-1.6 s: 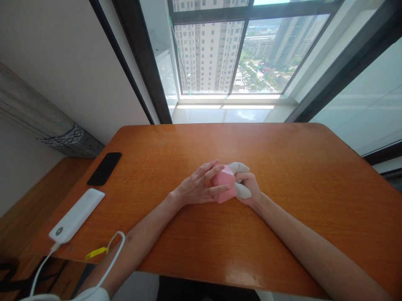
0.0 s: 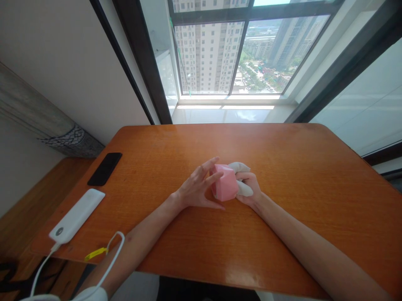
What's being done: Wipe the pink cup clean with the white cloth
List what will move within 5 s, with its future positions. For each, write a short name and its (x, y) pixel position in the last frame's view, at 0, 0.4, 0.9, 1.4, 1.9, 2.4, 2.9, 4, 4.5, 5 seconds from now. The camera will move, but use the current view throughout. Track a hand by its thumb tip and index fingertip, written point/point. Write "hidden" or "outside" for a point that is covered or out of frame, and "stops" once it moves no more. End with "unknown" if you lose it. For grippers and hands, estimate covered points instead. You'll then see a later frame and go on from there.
pink faceted cup: (225, 182) (225, 183) (224, 181) (226, 181) (226, 183) (223, 181) (225, 181) (219, 180) (213, 179) (209, 179)
white cloth: (241, 179) (242, 178) (242, 178) (243, 178) (242, 178) (240, 179) (242, 178) (238, 177) (233, 182) (222, 190)
left hand: (222, 210)/(223, 172) (224, 205)/(227, 176) (229, 205)/(221, 164) (224, 210)/(222, 170) (223, 202)/(227, 176) (228, 203)/(219, 164) (221, 200)/(225, 176) (221, 200)/(217, 158) (217, 194)/(213, 157) (208, 183)/(217, 162)
right hand: (232, 179)/(232, 174) (232, 179)/(230, 174) (232, 179)/(231, 173) (234, 178)/(233, 173) (233, 178)/(231, 173) (232, 180)/(232, 174) (234, 178)/(233, 172) (226, 181)/(224, 175) (221, 183)/(217, 183) (217, 194)/(218, 199)

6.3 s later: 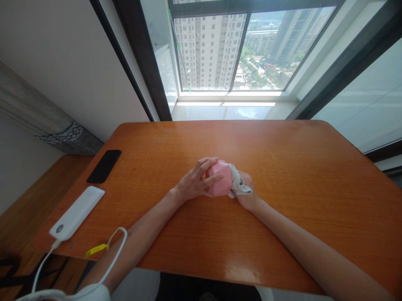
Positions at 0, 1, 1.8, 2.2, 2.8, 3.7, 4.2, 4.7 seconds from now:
pink faceted cup: (219, 178) (212, 182) (222, 173) (220, 177) (216, 174) (211, 175) (213, 176) (221, 181)
white cloth: (237, 181) (229, 192) (242, 174) (239, 176) (235, 179) (226, 189) (231, 185) (237, 179)
left hand: (219, 195)/(223, 178) (214, 197)/(218, 159) (222, 205)/(214, 154) (223, 200)/(219, 160) (222, 196)/(215, 156) (217, 194)/(214, 157) (215, 187)/(215, 166) (211, 183)/(229, 195)
right hand: (223, 182)/(231, 190) (222, 193)/(225, 199) (229, 173)/(228, 172) (225, 177)/(222, 174) (222, 180)/(220, 181) (219, 191)/(220, 196) (219, 187)/(231, 195) (227, 177)/(220, 170)

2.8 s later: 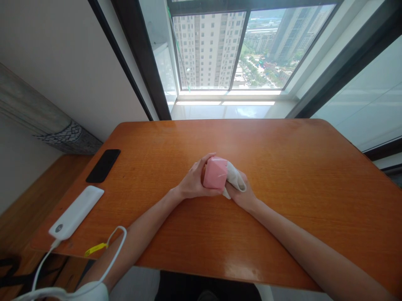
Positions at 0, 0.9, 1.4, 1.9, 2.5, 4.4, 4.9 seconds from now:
pink faceted cup: (215, 173) (210, 174) (212, 175) (221, 180) stops
white cloth: (234, 178) (225, 188) (230, 184) (236, 177) stops
left hand: (221, 195)/(214, 155) (216, 193)/(213, 156) (214, 186)/(214, 165) (210, 182)/(228, 194) (216, 189)/(222, 173) unknown
right hand: (221, 178)/(220, 179) (218, 189)/(219, 195) (218, 186)/(230, 194) (226, 175)/(219, 169) (224, 180)/(219, 170) (226, 179)/(225, 176) (226, 180)/(224, 175)

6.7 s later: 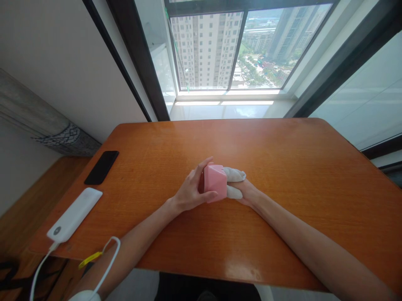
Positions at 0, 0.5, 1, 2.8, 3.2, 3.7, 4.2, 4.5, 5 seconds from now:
pink faceted cup: (215, 182) (216, 182) (219, 181) (198, 169) (194, 169) (197, 169) (198, 173) (199, 171) (201, 176)
white cloth: (234, 181) (234, 179) (238, 178) hidden (209, 177) (220, 175) (217, 185) (212, 194) (218, 188)
left hand: (220, 200)/(211, 160) (222, 204)/(215, 166) (220, 208)/(216, 168) (187, 154)/(210, 164) (188, 155)/(206, 158) (203, 184)/(194, 150) (196, 182)/(199, 152) (196, 171)/(204, 155) (199, 181)/(205, 157)
right hand: (219, 182)/(215, 177) (222, 180)/(218, 175) (225, 177)/(220, 175) unknown

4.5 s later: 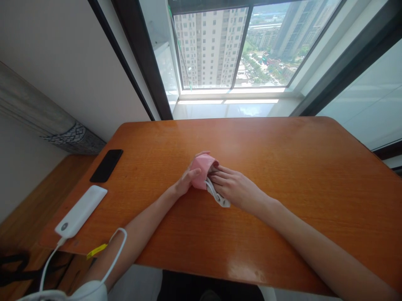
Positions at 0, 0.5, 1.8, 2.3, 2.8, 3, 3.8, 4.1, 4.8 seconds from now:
pink faceted cup: (202, 171) (205, 175) hidden (200, 195) (200, 167) (200, 165) (219, 191) (217, 186) (206, 196)
white cloth: (216, 193) (222, 188) (208, 192) (214, 183) (221, 171) (213, 173) (241, 188) (256, 165) (215, 186)
left hand: (200, 170)/(207, 154) (203, 180)/(208, 156) unknown
right hand: (216, 190)/(210, 196) (216, 196)/(221, 199) (225, 218)/(222, 213) unknown

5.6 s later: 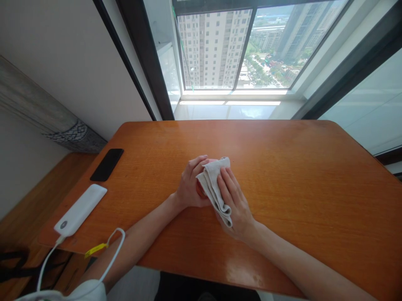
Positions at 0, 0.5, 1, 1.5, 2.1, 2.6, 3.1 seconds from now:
pink faceted cup: (202, 188) (206, 193) (210, 198) (211, 198) (208, 187) (206, 180) (210, 193)
left hand: (218, 197)/(210, 165) (221, 202)/(215, 168) (224, 207)/(220, 173) (226, 208)/(221, 173) (225, 213)/(218, 169) (225, 199)/(211, 161) (227, 207)/(219, 168)

